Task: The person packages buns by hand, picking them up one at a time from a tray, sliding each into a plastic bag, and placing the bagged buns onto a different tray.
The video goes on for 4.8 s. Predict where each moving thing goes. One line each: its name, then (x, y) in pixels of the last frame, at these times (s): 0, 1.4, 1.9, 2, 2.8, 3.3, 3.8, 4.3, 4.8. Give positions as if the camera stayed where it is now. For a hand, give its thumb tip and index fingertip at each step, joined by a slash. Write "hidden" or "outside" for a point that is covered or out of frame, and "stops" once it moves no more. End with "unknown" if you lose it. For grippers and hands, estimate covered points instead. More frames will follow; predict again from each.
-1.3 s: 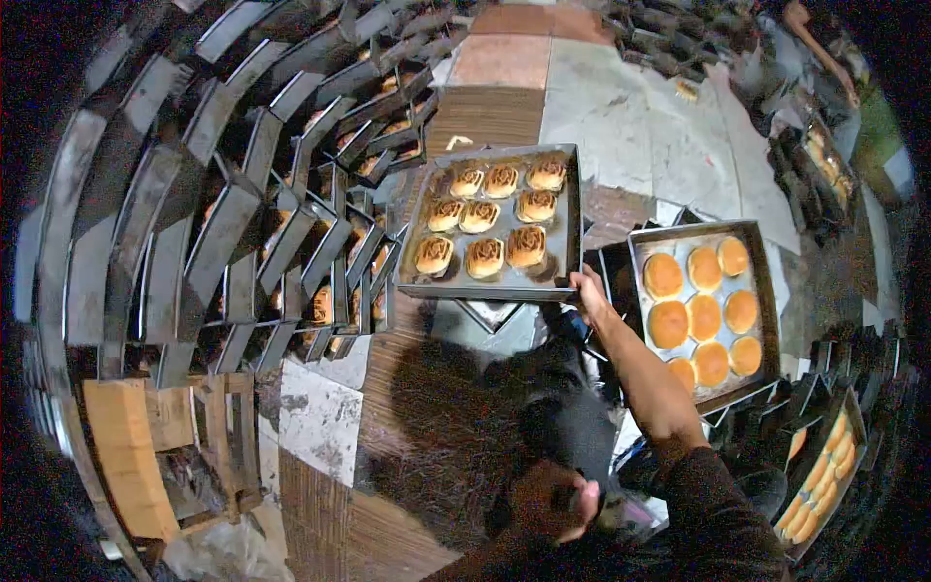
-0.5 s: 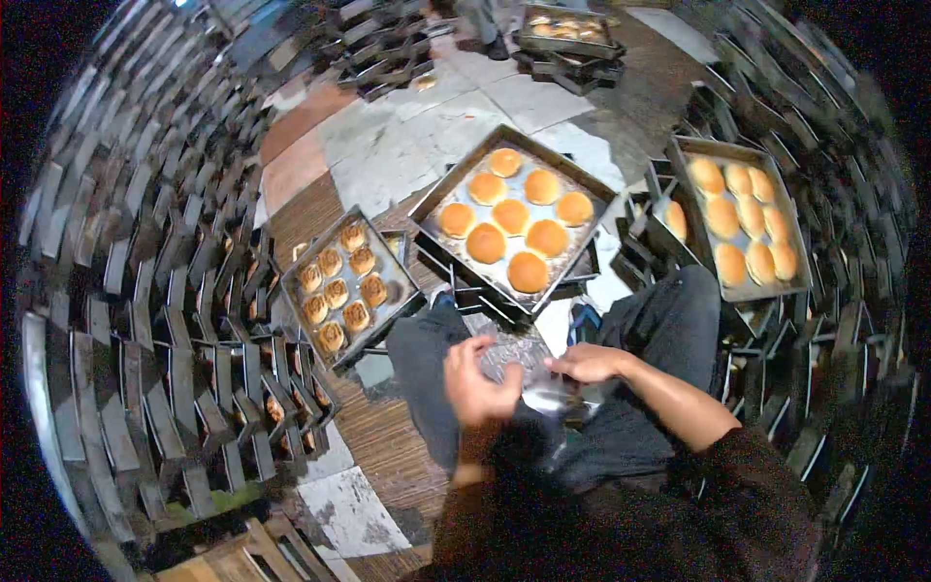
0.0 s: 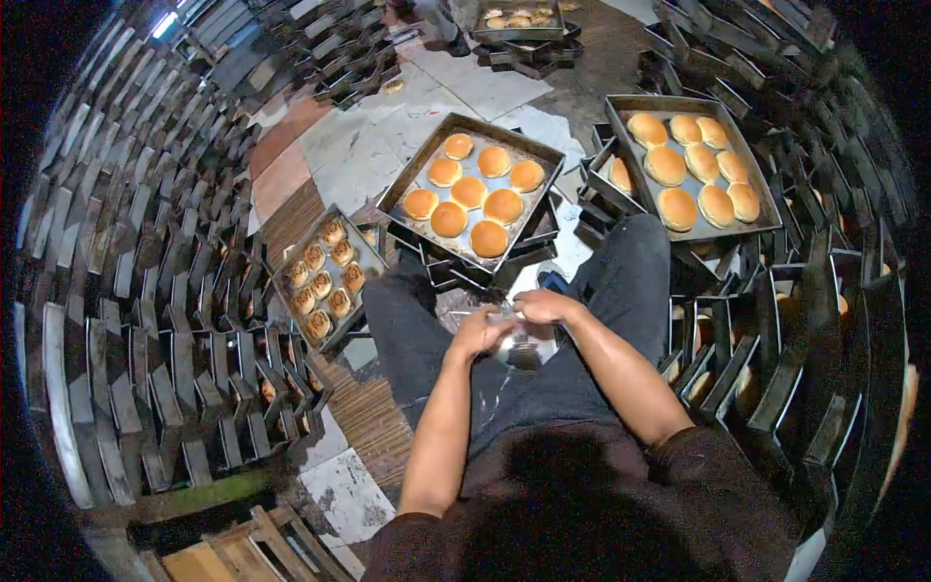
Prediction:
round golden bun: (527, 176) (530, 182) (454, 254) (427, 267) (393, 287) (447, 313) (407, 311) (429, 337) (441, 278)
clear printed plastic bag: (512, 332) (449, 299) (445, 273) (424, 275) (403, 293) (450, 314) (413, 315) (432, 340) (443, 280)
left hand: (510, 322)/(494, 311) (369, 267)/(375, 276) (387, 250)/(390, 248) (359, 255)/(377, 238) (376, 280)/(390, 263) (389, 313)/(397, 301) (365, 317)/(359, 313) (382, 358)/(380, 359) (368, 271)/(372, 273)
right hand: (512, 313)/(512, 309) (516, 154)/(531, 160) (460, 251)/(452, 225) (446, 273)/(427, 236) (438, 365)/(425, 357) (429, 273)/(430, 263) (406, 277)/(408, 272) (448, 307)/(459, 322) (427, 257)/(430, 243)

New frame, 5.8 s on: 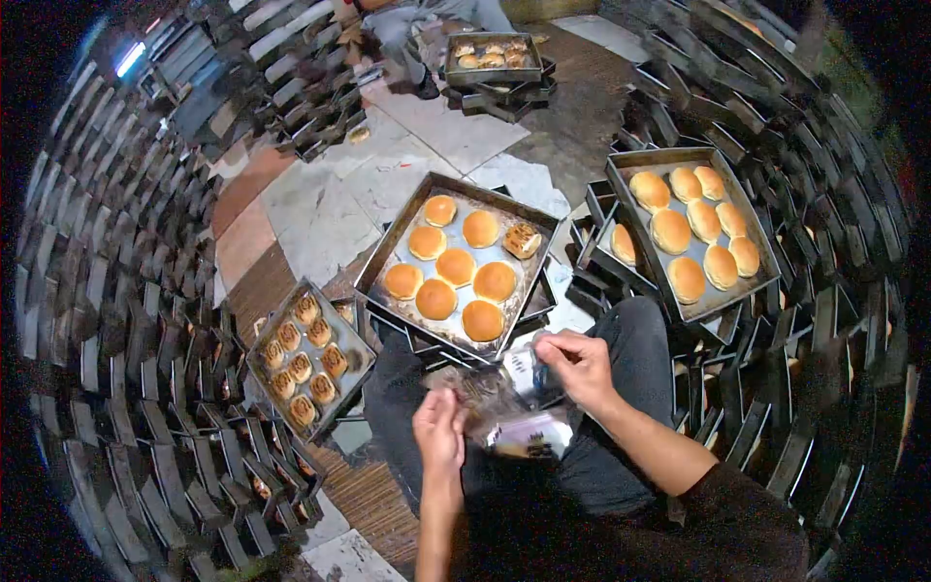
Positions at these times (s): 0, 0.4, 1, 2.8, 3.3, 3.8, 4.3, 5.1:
round golden bun: (482, 228) (474, 227) (481, 324) (475, 440) (412, 432) (424, 429) (414, 406) (481, 229)
clear printed plastic bag: (498, 386) (454, 428) (439, 365) (471, 429) (417, 430) (427, 428) (411, 404) (481, 229)
left hand: (450, 395)/(453, 392) (372, 396)/(377, 401) (369, 375)/(370, 375) (426, 458)/(419, 439) (371, 466)/(365, 461) (375, 470)/(385, 478) (335, 422)/(341, 418) (519, 424)/(512, 415)
right hand: (537, 351)/(533, 346) (460, 238)/(474, 230) (489, 308)/(473, 296) (471, 436)/(467, 430) (427, 418)/(424, 411) (446, 417)/(462, 431) (414, 409)/(400, 376) (538, 394)/(537, 390)

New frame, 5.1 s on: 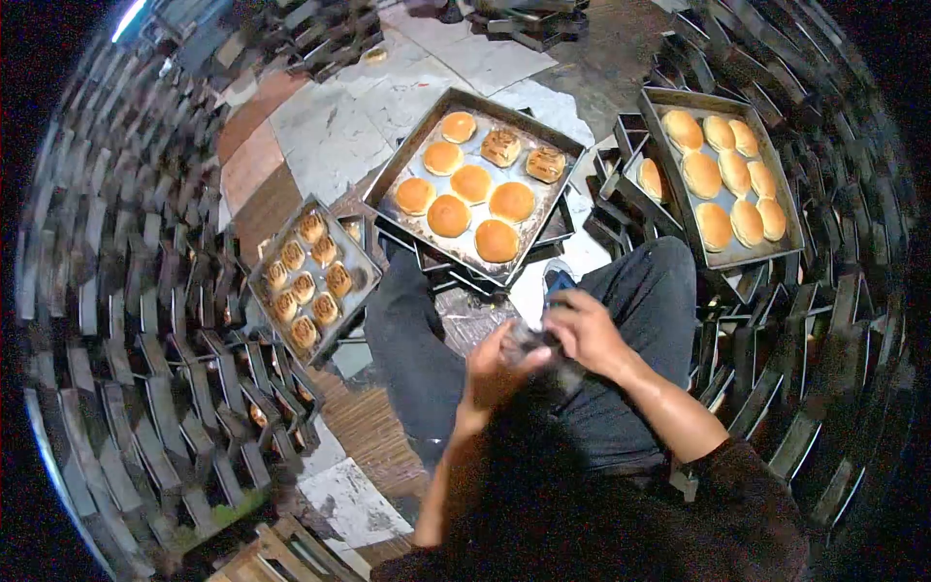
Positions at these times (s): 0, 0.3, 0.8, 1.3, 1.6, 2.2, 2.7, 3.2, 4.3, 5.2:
round golden bun: (458, 127) (458, 127) (456, 128) (462, 264) (414, 337) (408, 333) (469, 365) (418, 366) (451, 209) (458, 122)
clear printed plastic bag: (532, 346) (470, 319) (456, 356) (442, 287) (404, 312) (421, 313) (472, 343) (429, 364) (454, 209) (458, 122)
left hand: (529, 352)/(523, 342) (407, 302)/(414, 301) (365, 314)/(375, 321) (371, 297)/(373, 296) (362, 353)/(371, 293) (362, 350)/(390, 307) (400, 396)/(407, 367) (371, 393)/(363, 382) (465, 318)/(449, 310) (405, 303)/(406, 300)
right hand: (554, 320)/(553, 315) (500, 262)/(495, 259) (441, 130)/(459, 110) (477, 253)/(464, 235) (467, 390)/(418, 373) (484, 483)/(479, 474) (461, 352)/(458, 347) (430, 349)/(428, 342) (435, 183)/(446, 183) (499, 257)/(496, 253)

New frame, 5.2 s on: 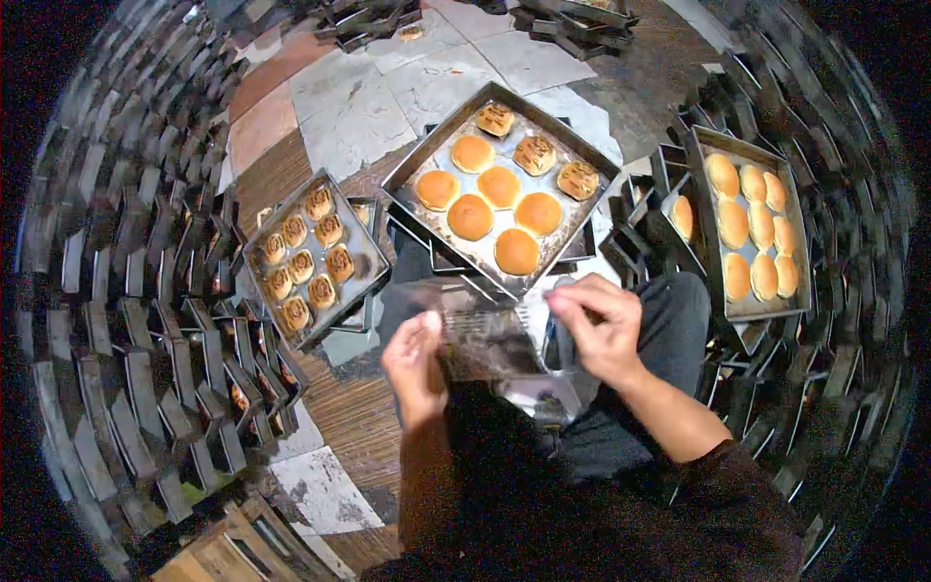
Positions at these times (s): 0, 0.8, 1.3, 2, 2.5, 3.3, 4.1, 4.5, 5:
round golden bun: (471, 154) (507, 135) (479, 355) (464, 386) (486, 386) (429, 355) (427, 342) (474, 152) (474, 152)
clear printed plastic bag: (492, 338) (466, 331) (441, 326) (446, 351) (477, 369) (433, 352) (427, 341) (474, 152) (474, 152)
left hand: (434, 320)/(434, 316) (365, 317)/(367, 325) (375, 360)/(400, 314) (395, 436)/(433, 369) (432, 415)/(471, 374) (389, 388)/(381, 387) (354, 347)/(363, 343) (535, 372)/(525, 366) (536, 378)/(527, 364)
right hand: (554, 294)/(551, 288) (504, 113)/(509, 113) (530, 389)/(518, 358) (521, 507)/(500, 496) (539, 429)/(547, 414) (436, 349)/(442, 343) (440, 358)/(423, 310) (516, 186)/(528, 192) (613, 334)/(608, 327)

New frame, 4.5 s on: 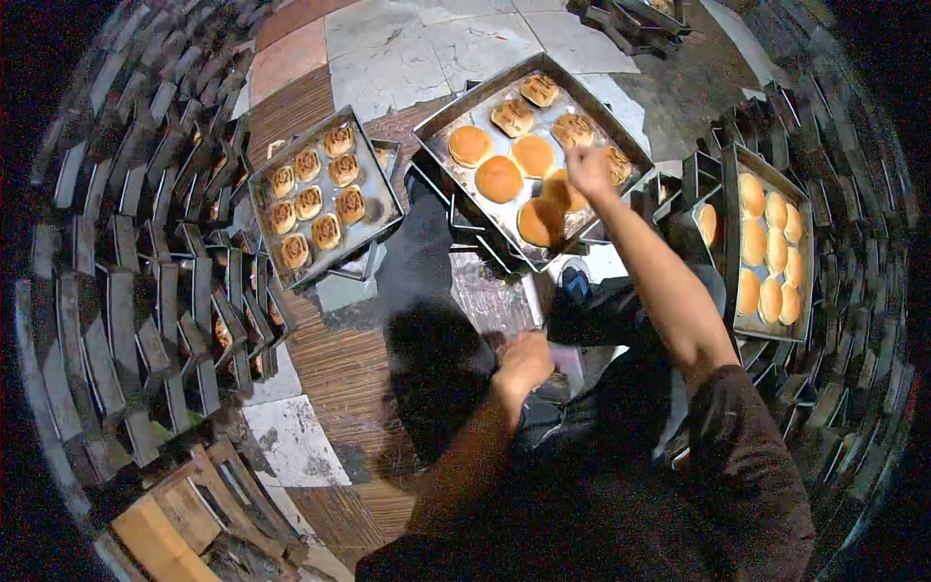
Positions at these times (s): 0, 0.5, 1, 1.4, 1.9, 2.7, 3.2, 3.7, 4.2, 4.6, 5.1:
round golden bun: (541, 223) (541, 223) (535, 216) (518, 218) (557, 265) (564, 342) (499, 375) (431, 290) (447, 299) (498, 372) (444, 316)
clear printed plastic bag: hidden (574, 326) (473, 286) (514, 317) (484, 281) (479, 336) (413, 338) (429, 296) (451, 305) (495, 364) (444, 316)
left hand: (548, 346)/(537, 338) (559, 351)/(550, 335) (407, 284)/(402, 303) (424, 287)/(411, 293) (434, 283)/(433, 289) (452, 377)/(445, 379) (516, 553)/(499, 382) (412, 359)/(468, 278) (425, 345)/(487, 303) (463, 395)/(463, 390) (401, 342)/(401, 344)
right hand: (559, 156)/(568, 165) (646, 318)/(642, 311) (524, 221)/(541, 202) (508, 222)/(528, 196) (590, 290)/(576, 248) (646, 390)/(621, 348) (589, 460)/(585, 480) (561, 461)/(545, 455) (562, 424)/(560, 394) (575, 375)/(577, 362) (478, 313)/(486, 307)

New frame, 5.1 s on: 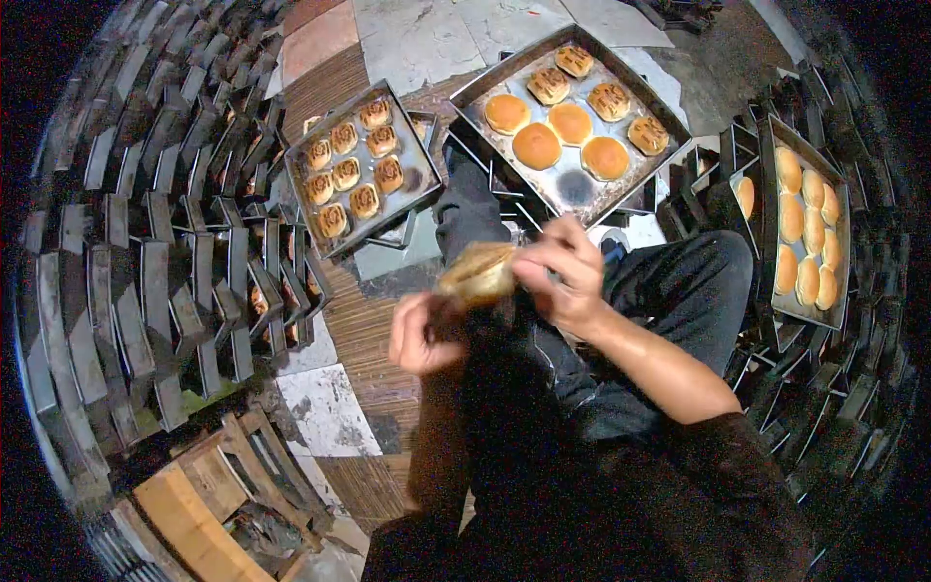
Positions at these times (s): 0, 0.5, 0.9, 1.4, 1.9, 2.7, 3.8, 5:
round golden bun: (480, 274) (475, 327) (508, 249) (577, 186) stops
round golden bun: (605, 157) (605, 157) (605, 157) (605, 157) (605, 157) (601, 163) (575, 431) (574, 343)
clear printed plastic bag: (480, 274) (475, 327) (508, 249) (577, 186) stops
clear printed plastic bag: hidden hidden hidden (598, 333) (640, 288) (508, 246) (525, 422) (576, 337)
left hand: (434, 291)/(434, 293) (434, 359)/(433, 365) (407, 253)/(412, 246) (588, 317)/(586, 314) (593, 288)/(593, 278) (451, 230)/(458, 235) (508, 541)/(542, 327) (508, 337)/(503, 306)
right hand: (513, 261)/(522, 255) (555, 321)/(554, 316) (522, 265)/(532, 216) (603, 304)/(604, 303) (704, 275)/(699, 266) (612, 135)/(621, 145) (608, 454)/(591, 480) (623, 308)/(610, 305)

